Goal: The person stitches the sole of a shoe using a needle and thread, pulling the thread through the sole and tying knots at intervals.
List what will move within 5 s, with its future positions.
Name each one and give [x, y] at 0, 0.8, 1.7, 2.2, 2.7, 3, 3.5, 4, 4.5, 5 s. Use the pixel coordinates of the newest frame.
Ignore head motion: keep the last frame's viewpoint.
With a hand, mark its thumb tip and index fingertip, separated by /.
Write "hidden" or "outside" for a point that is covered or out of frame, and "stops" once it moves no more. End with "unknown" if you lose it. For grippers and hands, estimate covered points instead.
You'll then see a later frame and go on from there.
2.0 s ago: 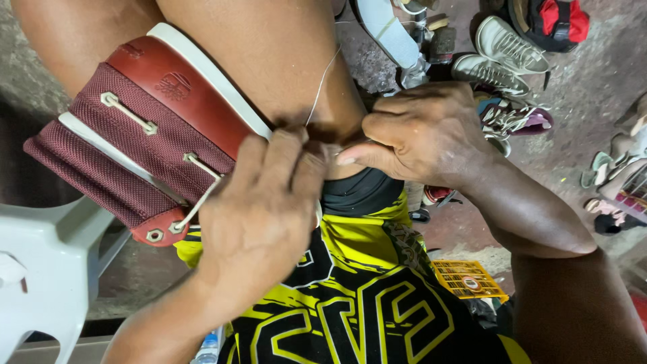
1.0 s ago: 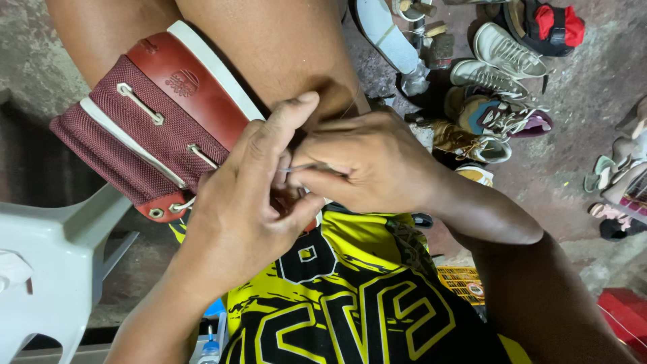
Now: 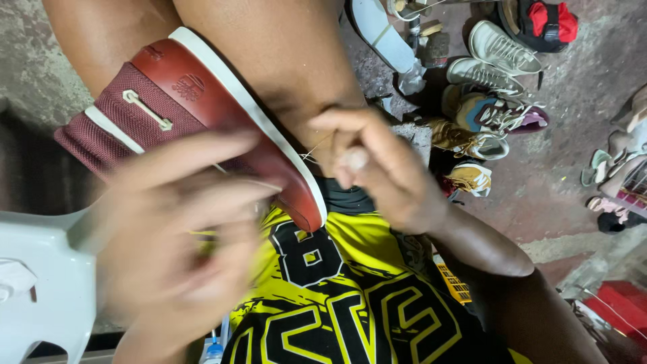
red and maroon high-top shoe: [192, 121] [189, 149] [190, 148] [189, 154] [192, 154] [184, 154] [194, 156] [189, 146] [211, 178] [209, 158]
wooden-handled stitching awl: hidden [332, 171] [325, 165] [340, 166] [369, 114] [259, 169] [306, 110] [384, 102] [280, 243] [295, 227]
white thread: [308, 155] [325, 156] [319, 153] [307, 163] [318, 155] [308, 114] [317, 130] [327, 147] stops
left hand: [248, 209]/[224, 166] [202, 202]/[194, 201] [209, 219]/[201, 214] [219, 219]/[216, 194] [222, 226]/[217, 197] [224, 225]/[219, 194] [204, 229]/[199, 194] [255, 201]/[248, 193] [223, 252]/[206, 170] [237, 236]/[220, 176]
right hand: [346, 155]/[323, 122] [290, 204]/[293, 143] [290, 203]/[287, 143] [329, 210]/[306, 131] [335, 139]/[335, 159] [225, 167]/[269, 174] [277, 120]/[295, 145] [382, 124]/[354, 124] [327, 237]/[288, 232] [338, 231]/[302, 217]

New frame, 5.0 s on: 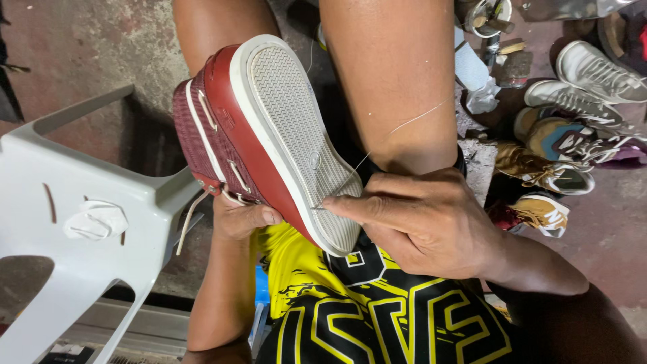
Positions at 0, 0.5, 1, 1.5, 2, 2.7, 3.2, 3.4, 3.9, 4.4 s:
red and maroon high-top shoe: [263, 142] [253, 131] [247, 126] [247, 122] [242, 122] [296, 115] [266, 123] [268, 119] [263, 116] [256, 116]
wooden-handled stitching awl: [326, 206] [337, 169] [326, 163] hidden hidden hidden [351, 146] hidden hidden hidden
white thread: [369, 154] [369, 154] [369, 154] [369, 154] hidden hidden hidden hidden hidden [400, 109]
left hand: [275, 215]/[269, 161] [313, 203]/[303, 171] [322, 194]/[317, 175] [323, 191]/[315, 177] [316, 197]/[304, 175] [279, 169]/[266, 157] [199, 127]/[214, 137] [256, 162]/[258, 141] [269, 183]/[271, 161] [268, 188]/[271, 164]
right hand: [364, 218]/[332, 196] [373, 184]/[342, 161] [351, 180]/[333, 158] [344, 171]/[329, 156] [338, 159]/[342, 152] [372, 136]/[361, 128] [364, 147]/[352, 140] [359, 146]/[345, 144] [357, 152]/[350, 138] [355, 143]/[350, 134]

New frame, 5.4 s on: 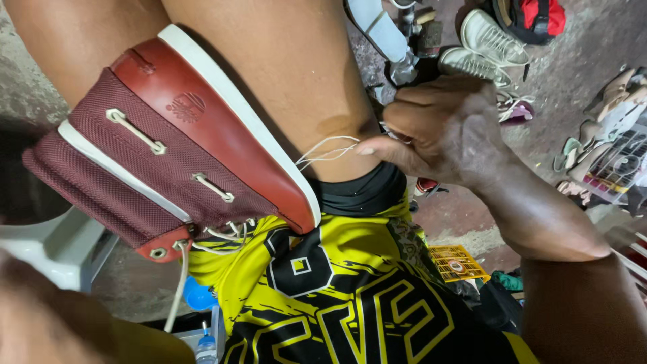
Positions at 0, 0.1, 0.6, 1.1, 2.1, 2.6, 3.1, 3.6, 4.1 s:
red and maroon high-top shoe: [172, 147] [172, 147] [165, 140] [166, 147] [160, 144] [166, 137] [176, 141] [190, 149] [201, 143]
wooden-handled stitching awl: [389, 133] [385, 142] [383, 188] [403, 138] [356, 168] [338, 180] [331, 179] [324, 180] [324, 177]
white thread: [326, 150] [327, 150] [330, 171] [338, 156] [337, 132] [316, 157] [309, 158] [66, 166] [312, 163]
left hand: [207, 244]/[189, 211] [270, 248]/[255, 216] [307, 178]/[301, 168] [301, 185]/[309, 126] [319, 212]/[296, 109] [322, 205]/[298, 99] [160, 214]/[154, 197] [15, 175]/[14, 173] [175, 209]/[171, 199]
right hand: [359, 151]/[418, 134] [355, 158]/[414, 140] [340, 224]/[344, 170] [367, 153]/[358, 152] [577, 8]/[573, 2] [346, 172]/[336, 138] [304, 218]/[304, 149] [274, 209]/[282, 151] [283, 209]/[289, 145]

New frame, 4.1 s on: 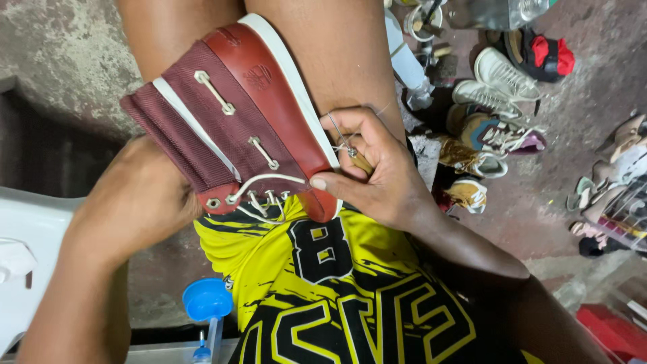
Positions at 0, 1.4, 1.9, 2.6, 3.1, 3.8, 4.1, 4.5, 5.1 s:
red and maroon high-top shoe: [238, 121] [214, 144] [222, 125] [234, 154] [239, 157] [215, 131] [222, 130] [213, 126] [208, 117]
wooden-handled stitching awl: [353, 154] [284, 132] [328, 88] [314, 162] [303, 217] [312, 157] [306, 152] [303, 151] [298, 150]
white thread: [340, 145] [345, 94] [344, 113] [343, 140] [343, 140] [343, 140] [343, 140] [343, 140] hidden
left hand: [208, 184]/[205, 174] [242, 218]/[248, 184] [224, 227]/[230, 202] [232, 214]/[208, 144] [237, 217]/[215, 134] [293, 196]/[280, 163] [294, 198]/[290, 174] [282, 199]/[300, 182] [292, 184]/[281, 168]
right hand: [313, 183]/[322, 122] [258, 125]/[293, 138] [304, 95]/[315, 115] [397, 196]/[371, 179] [350, 220]/[312, 208] [350, 165]/[318, 150] [336, 163]/[309, 147] [331, 168]/[306, 142] [310, 154]/[303, 142]

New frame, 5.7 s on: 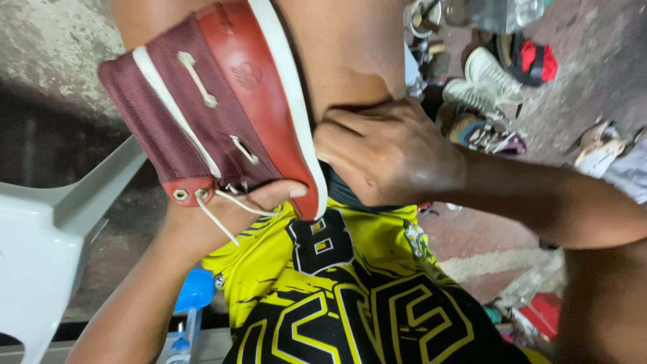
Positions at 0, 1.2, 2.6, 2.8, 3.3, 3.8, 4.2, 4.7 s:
red and maroon high-top shoe: [217, 111] [250, 108] [221, 111] [212, 110] [216, 118] [218, 117] [218, 105] [212, 92]
wooden-handled stitching awl: hidden [341, 143] hidden hidden hidden [372, 129] [399, 131] hidden
white thread: hidden [149, 166] hidden [378, 99] [360, 116] [340, 135] [353, 130] [388, 156]
left hand: [289, 199]/[287, 170] [96, 115]/[130, 134] [226, 196]/[222, 152] [227, 195]/[227, 159] [223, 196]/[228, 158] [225, 194]/[223, 154] [142, 154]/[146, 130] [356, 143]/[356, 130]
right hand: [327, 154]/[329, 146] [352, 144]/[340, 141] [338, 150]/[331, 138] [336, 151]/[329, 137] [331, 165]/[347, 139] [354, 139]/[407, 122] [382, 136]/[432, 134] [371, 194]/[385, 144]

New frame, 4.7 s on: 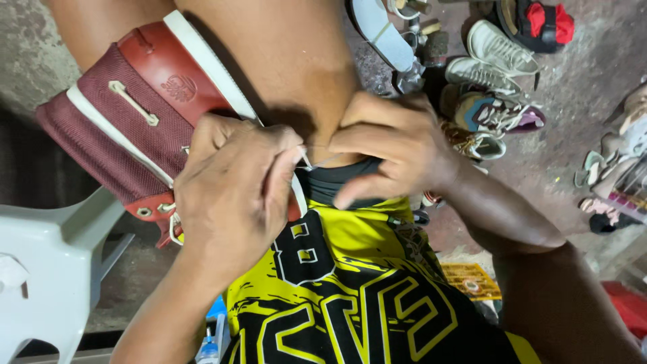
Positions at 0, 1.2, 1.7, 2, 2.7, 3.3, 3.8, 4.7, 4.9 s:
red and maroon high-top shoe: [152, 116] [153, 113] [151, 120] [153, 118] [199, 129] [205, 137] [195, 135] [192, 141] [192, 144]
wooden-handled stitching awl: hidden [313, 137] [315, 142] [315, 145] [318, 152] [316, 151] [311, 155] [349, 163] [303, 144]
white thread: [318, 157] [302, 173] [301, 137] [289, 140] [296, 143] [293, 148] [76, 150] [305, 155] [301, 160]
left hand: [298, 146]/[292, 135] [309, 193]/[273, 70] [307, 190]/[267, 70] [309, 181]/[265, 61] [203, 196]/[200, 171] [142, 184]/[143, 179] [38, 146]/[24, 160] [230, 228]/[222, 190] [232, 234]/[226, 198]
right hand: [330, 194]/[342, 142] [292, 135]/[302, 135] [573, 33]/[562, 28] [339, 153]/[329, 117] [281, 183]/[284, 126] [280, 179]/[283, 127] [272, 186]/[278, 130] [328, 204]/[320, 109] [300, 189]/[293, 126]

